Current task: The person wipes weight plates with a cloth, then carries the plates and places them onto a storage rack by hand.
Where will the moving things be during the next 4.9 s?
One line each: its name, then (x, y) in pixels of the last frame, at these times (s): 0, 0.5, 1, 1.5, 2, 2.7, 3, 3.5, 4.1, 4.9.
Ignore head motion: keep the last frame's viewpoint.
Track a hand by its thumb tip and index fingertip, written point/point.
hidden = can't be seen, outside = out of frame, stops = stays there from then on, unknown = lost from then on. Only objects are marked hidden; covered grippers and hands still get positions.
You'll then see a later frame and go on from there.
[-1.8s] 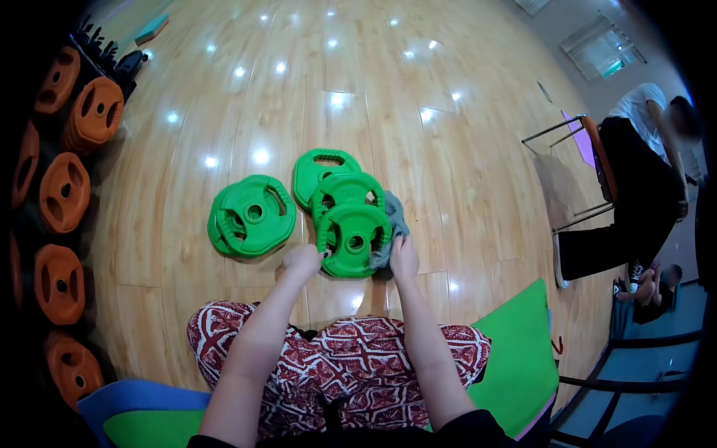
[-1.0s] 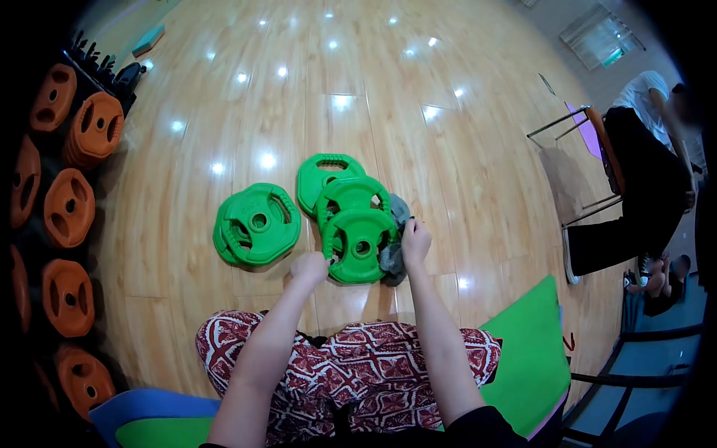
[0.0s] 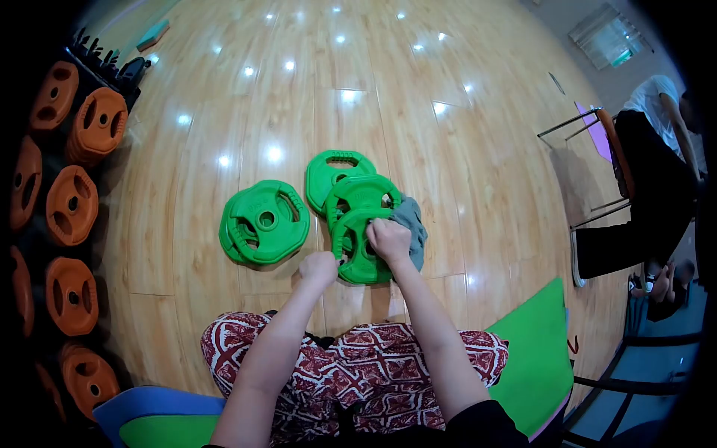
grey cleaning cloth: (411, 230) (411, 234) (403, 239) (406, 232) (410, 234) (402, 245) (406, 240) (408, 242) (412, 235) (413, 241)
right hand: (363, 223)/(372, 230) (369, 222)/(375, 232) (351, 234)/(358, 241) (358, 237)/(367, 243) (376, 235)/(380, 245) (354, 267)/(361, 273) (379, 264)/(387, 271) (363, 236)/(369, 242) (369, 235)/(378, 243) (364, 235)/(371, 243)

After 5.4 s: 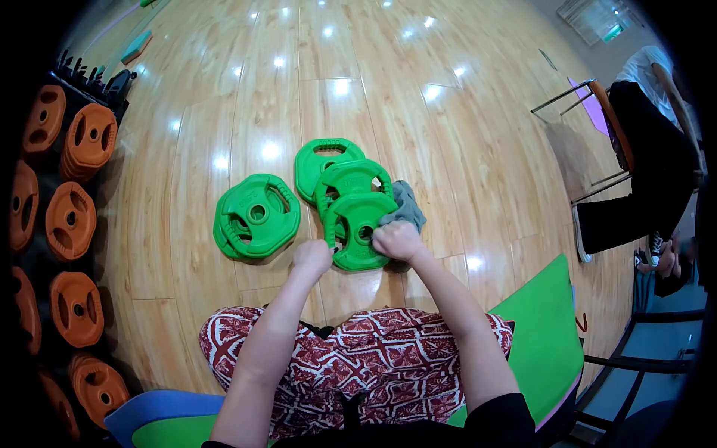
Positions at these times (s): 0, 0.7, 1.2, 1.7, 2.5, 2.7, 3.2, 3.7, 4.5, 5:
grey cleaning cloth: (406, 213) (405, 228) (408, 225) (406, 230) (405, 235) (402, 233) (409, 232) (435, 262) (410, 235) (478, 99)
green weight plate: (364, 232) (363, 232) (364, 233) (363, 232) (363, 232) (363, 231) (365, 234) (372, 258) stops
left hand: (335, 250)/(319, 256) (332, 254)/(320, 257) (336, 249)/(321, 255) (334, 249)/(319, 255) (333, 259)/(323, 264) (330, 255)/(323, 264) (334, 268)/(328, 272) (384, 244)/(383, 203) (305, 152)/(313, 124) outside
right hand: (375, 238)/(384, 238) (388, 191)/(390, 195) (399, 220)/(402, 214) (404, 203)/(410, 193) (410, 209)/(416, 200) (402, 210)/(407, 202) (412, 240)/(415, 234) (460, 201)/(452, 184) (492, 221)/(478, 214) (612, 90)/(597, 63)

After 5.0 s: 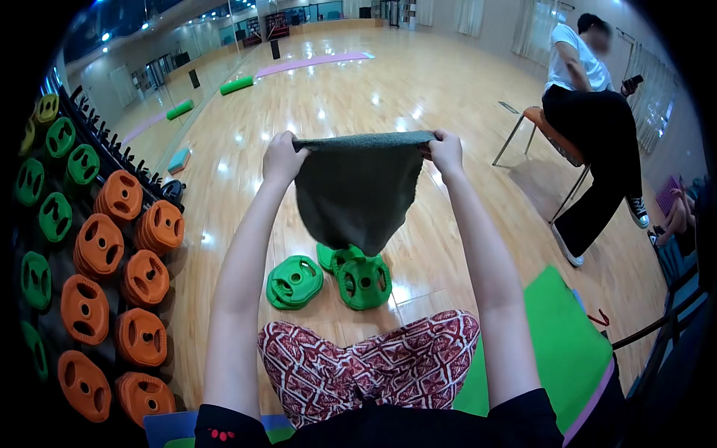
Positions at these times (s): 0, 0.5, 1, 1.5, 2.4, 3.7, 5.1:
grey cleaning cloth: (358, 187) (351, 223) (354, 279) (352, 259) (355, 268) (368, 234) (355, 274)
left hand: (304, 144)/(293, 142) (262, 196)/(266, 194) (280, 271)/(285, 266) (301, 234)/(304, 229) (320, 292)/(319, 289) (306, 207)/(307, 208) (360, 270)/(360, 262)
right hand: (430, 142)/(420, 134) (433, 188)/(431, 180) (426, 276)/(425, 270) (413, 235)/(414, 232) (391, 304)/(394, 290) (433, 200)/(431, 195) (366, 267)/(368, 263)

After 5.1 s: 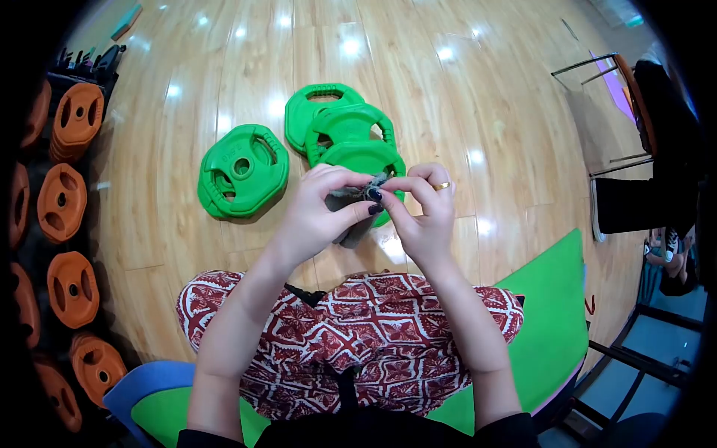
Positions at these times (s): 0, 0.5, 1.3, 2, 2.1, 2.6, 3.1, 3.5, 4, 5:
grey cleaning cloth: (357, 211) (355, 217) (317, 189) (323, 194) (325, 189) (349, 172) (387, 148) (366, 211) (362, 191) (332, 186)
left hand: (373, 205)/(373, 182) (353, 201)/(358, 186) (301, 167)/(310, 156) (304, 169)/(315, 157) (296, 165)/(305, 152) (276, 136)/(279, 124) (290, 154)/(294, 135) (304, 217)/(308, 207) (318, 205)/(307, 187) (300, 185)/(305, 185)
right hand: (384, 195)/(391, 188) (385, 207)/(388, 195) (357, 238)/(345, 217) (348, 229)/(352, 216) (360, 221)/(361, 211) (456, 176)/(459, 163) (485, 184)/(490, 178) (429, 235)/(432, 228) (413, 203)/(424, 202) (321, 227)/(341, 195)

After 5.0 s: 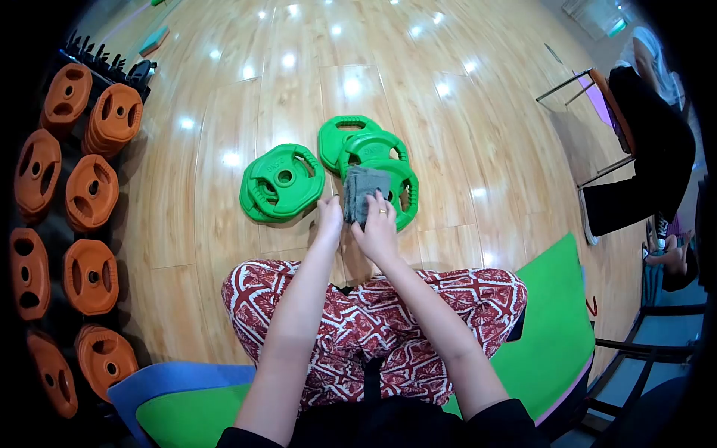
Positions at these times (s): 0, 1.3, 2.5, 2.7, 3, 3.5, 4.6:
grey cleaning cloth: (365, 190) (354, 209) (413, 177) (391, 159) (355, 196) (363, 157) (365, 225)
green weight plate: (383, 195) (368, 192) (361, 194) (364, 193) (362, 190) (360, 195) (365, 191)
left hand: (334, 194)/(336, 197) (332, 175)/(329, 171) (332, 178)/(329, 170) (338, 176)/(334, 168) (328, 173)/(326, 165) stops
right hand: (356, 224)/(372, 197) (362, 234)/(353, 223) (411, 171)/(424, 163) (396, 169)/(402, 153) (358, 209)/(351, 193) (375, 166)/(374, 146) (379, 244)/(362, 238)

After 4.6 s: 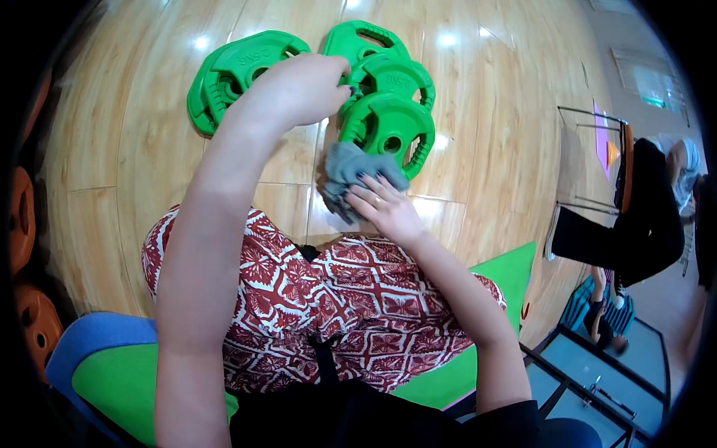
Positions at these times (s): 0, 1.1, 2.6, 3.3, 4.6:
grey cleaning cloth: (358, 177) (406, 178) (489, 167) (521, 177) (518, 184)
green weight plate: (390, 141) (388, 142) (377, 139) (392, 154) (430, 160)
left hand: (341, 89)/(340, 73) (344, 91)/(345, 77) (411, 121)/(421, 98) (444, 165)/(442, 162) (433, 157)/(442, 157)
right hand: (370, 208)/(351, 195) (398, 206)/(392, 188) (499, 183)/(503, 165) (521, 192)/(521, 182) (520, 195)/(523, 188)

